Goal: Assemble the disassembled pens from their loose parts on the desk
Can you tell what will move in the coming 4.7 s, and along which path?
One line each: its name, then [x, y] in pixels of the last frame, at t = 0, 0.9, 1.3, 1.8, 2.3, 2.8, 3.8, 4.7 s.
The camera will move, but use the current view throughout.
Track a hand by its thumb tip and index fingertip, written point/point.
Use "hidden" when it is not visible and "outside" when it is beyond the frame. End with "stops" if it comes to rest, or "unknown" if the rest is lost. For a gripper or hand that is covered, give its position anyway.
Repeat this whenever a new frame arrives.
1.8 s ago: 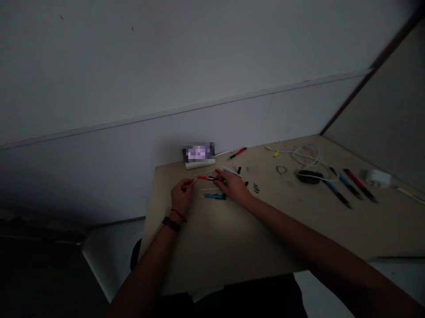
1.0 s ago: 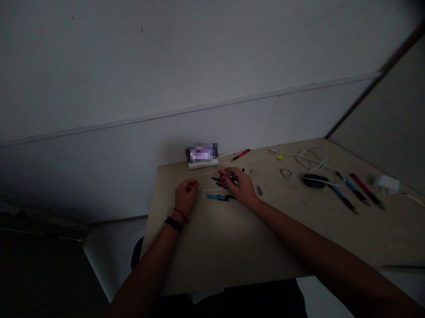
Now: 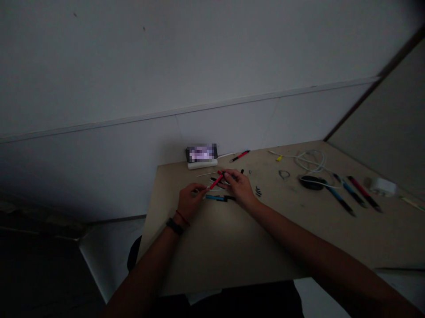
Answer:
red pen barrel: [216, 182] [217, 179] [214, 183] [205, 183] [201, 187] [194, 187] [197, 187] [200, 189]
thin white ink refill: [211, 190] [211, 190] [211, 190] [211, 190] [211, 190] [211, 190] [212, 184] [216, 181]
left hand: [208, 189]/[206, 190] [209, 189]/[207, 190] [209, 191]/[206, 192] [198, 183]/[194, 181] [201, 185]/[194, 182] [195, 182]/[191, 177] [204, 187]/[204, 186] [205, 188]/[205, 187]
right hand: [224, 173]/[221, 173] [223, 173]/[222, 173] [221, 176]/[219, 176] [211, 189]/[209, 188] [208, 196]/[207, 194] [219, 186]/[218, 187] [220, 183]/[219, 185] [226, 174]/[224, 176]

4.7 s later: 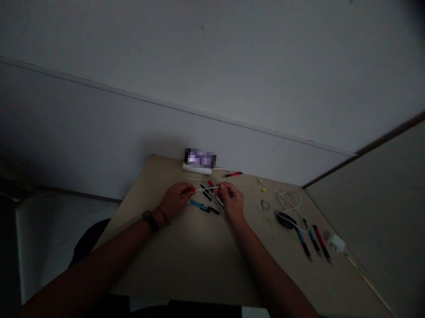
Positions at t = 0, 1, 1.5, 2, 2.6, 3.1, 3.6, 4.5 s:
red pen barrel: [189, 191] [189, 192] [191, 194] [192, 196] [194, 197] [194, 197] [187, 188] [182, 181]
thin white ink refill: [208, 188] [204, 191] [203, 192] [202, 194] [203, 195] [203, 195] [197, 183] [189, 175]
left hand: [194, 192]/[194, 190] [196, 194]/[195, 192] [197, 195]/[197, 194] [198, 198]/[199, 197] [198, 198]/[203, 198] [197, 199]/[202, 196] [191, 189]/[196, 186] [185, 180]/[187, 179]
right hand: [220, 185]/[216, 187] [211, 190]/[207, 192] [206, 193]/[202, 194] [207, 194]/[202, 195] [207, 194]/[204, 200] [206, 195]/[204, 202] [207, 192]/[210, 182] [207, 198]/[205, 199]

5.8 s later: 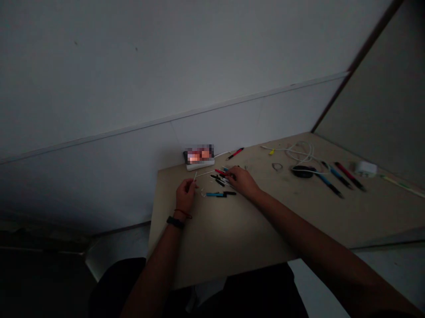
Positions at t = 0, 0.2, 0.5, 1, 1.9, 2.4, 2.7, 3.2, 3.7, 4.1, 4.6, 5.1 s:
red pen barrel: [190, 186] [190, 187] [190, 188] [191, 187] [194, 187] [195, 188] [196, 189] [200, 191] [202, 193] [202, 193] [204, 192] [197, 189]
thin white ink refill: [195, 177] [196, 177] [196, 178] [196, 178] [201, 178] [202, 180] [203, 180] [208, 184] [211, 186] [211, 185] [212, 187] [204, 180]
small pen spring: hidden hidden hidden hidden hidden hidden hidden [221, 176] [216, 181] [216, 182] [214, 185] hidden
left hand: [195, 182]/[196, 182] [196, 182]/[197, 183] [197, 182]/[197, 184] [197, 182]/[198, 184] [200, 185]/[201, 186] [201, 186]/[202, 188] [202, 186]/[203, 189] [207, 190]/[207, 191] [209, 191]/[210, 193] [209, 191]/[210, 193] [212, 193]/[214, 189] [203, 186]/[205, 186]
right hand: [227, 177]/[224, 177] [228, 177]/[225, 177] [228, 177]/[226, 177] [226, 181]/[224, 181] [223, 182]/[222, 182] [225, 182]/[225, 182] [225, 175]/[223, 174] [221, 175]/[221, 174] [216, 180]/[216, 179] [216, 181]/[216, 180] [213, 188]/[212, 187] [222, 176]/[222, 178]

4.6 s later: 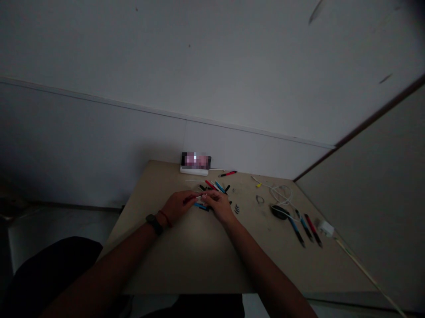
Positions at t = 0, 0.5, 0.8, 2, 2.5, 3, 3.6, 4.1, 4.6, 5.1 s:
thin white ink refill: [200, 195] [195, 186] [195, 187] [196, 188] [196, 189] [198, 190] [198, 192] [198, 195] hidden hidden
black pen grip section: [204, 197] [204, 197] [204, 197] [203, 197] [209, 193] [214, 186] [210, 188] [203, 193] [201, 195] [200, 196]
left hand: [198, 201]/[201, 198] [193, 192]/[193, 192] [193, 192]/[194, 193] [193, 193]/[194, 193] [194, 193]/[193, 194] [195, 196]/[194, 196] [195, 197]/[195, 196] [197, 198]/[198, 196] stops
right hand: [201, 197]/[200, 196] [212, 189]/[211, 190] [204, 197]/[204, 195] [205, 199]/[201, 195] [208, 195]/[205, 191] [217, 186]/[220, 182] [214, 188]/[218, 186] [207, 192]/[210, 192] [204, 194]/[207, 195] [202, 195]/[204, 195]

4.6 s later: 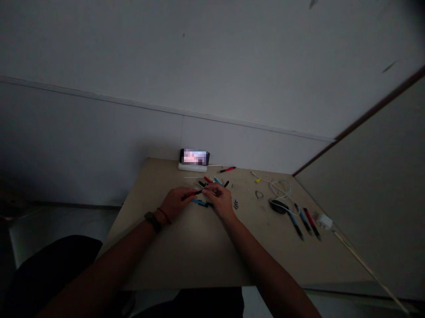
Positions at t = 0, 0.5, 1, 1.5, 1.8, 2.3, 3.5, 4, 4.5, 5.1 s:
right hand: [203, 191]/[206, 191] [201, 191]/[203, 192] [200, 191]/[202, 193] [200, 191]/[202, 196] [201, 194]/[200, 189] [201, 192]/[202, 198] [201, 193]/[201, 194] [201, 192]/[203, 198] [199, 193]/[202, 200] [199, 196]/[200, 192]

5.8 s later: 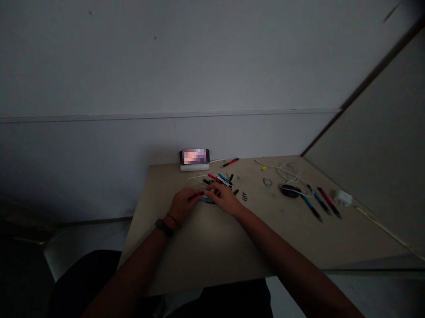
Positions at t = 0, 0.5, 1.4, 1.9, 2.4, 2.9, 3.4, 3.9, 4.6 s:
red pen barrel: [196, 195] [196, 196] [197, 195] [197, 197] [185, 187] [186, 185] [192, 189] [192, 190] [194, 194]
black pen grip section: [203, 193] [204, 193] [204, 192] [204, 195] [191, 180] [193, 180] [198, 184] [199, 185] [203, 189]
left hand: [202, 198]/[204, 192] [202, 198]/[204, 193] [202, 196]/[205, 192] [203, 198]/[205, 195] [188, 185]/[191, 185] [191, 186]/[192, 184] [196, 190]/[195, 187] [197, 191]/[197, 187] [201, 195]/[202, 191]
right hand: [205, 193]/[207, 196] [205, 191]/[210, 198] [206, 192]/[208, 195] [206, 194]/[209, 200] [224, 175]/[225, 184] [212, 191]/[213, 194] [207, 191]/[205, 182] [207, 192]/[205, 182] [212, 183]/[213, 182]

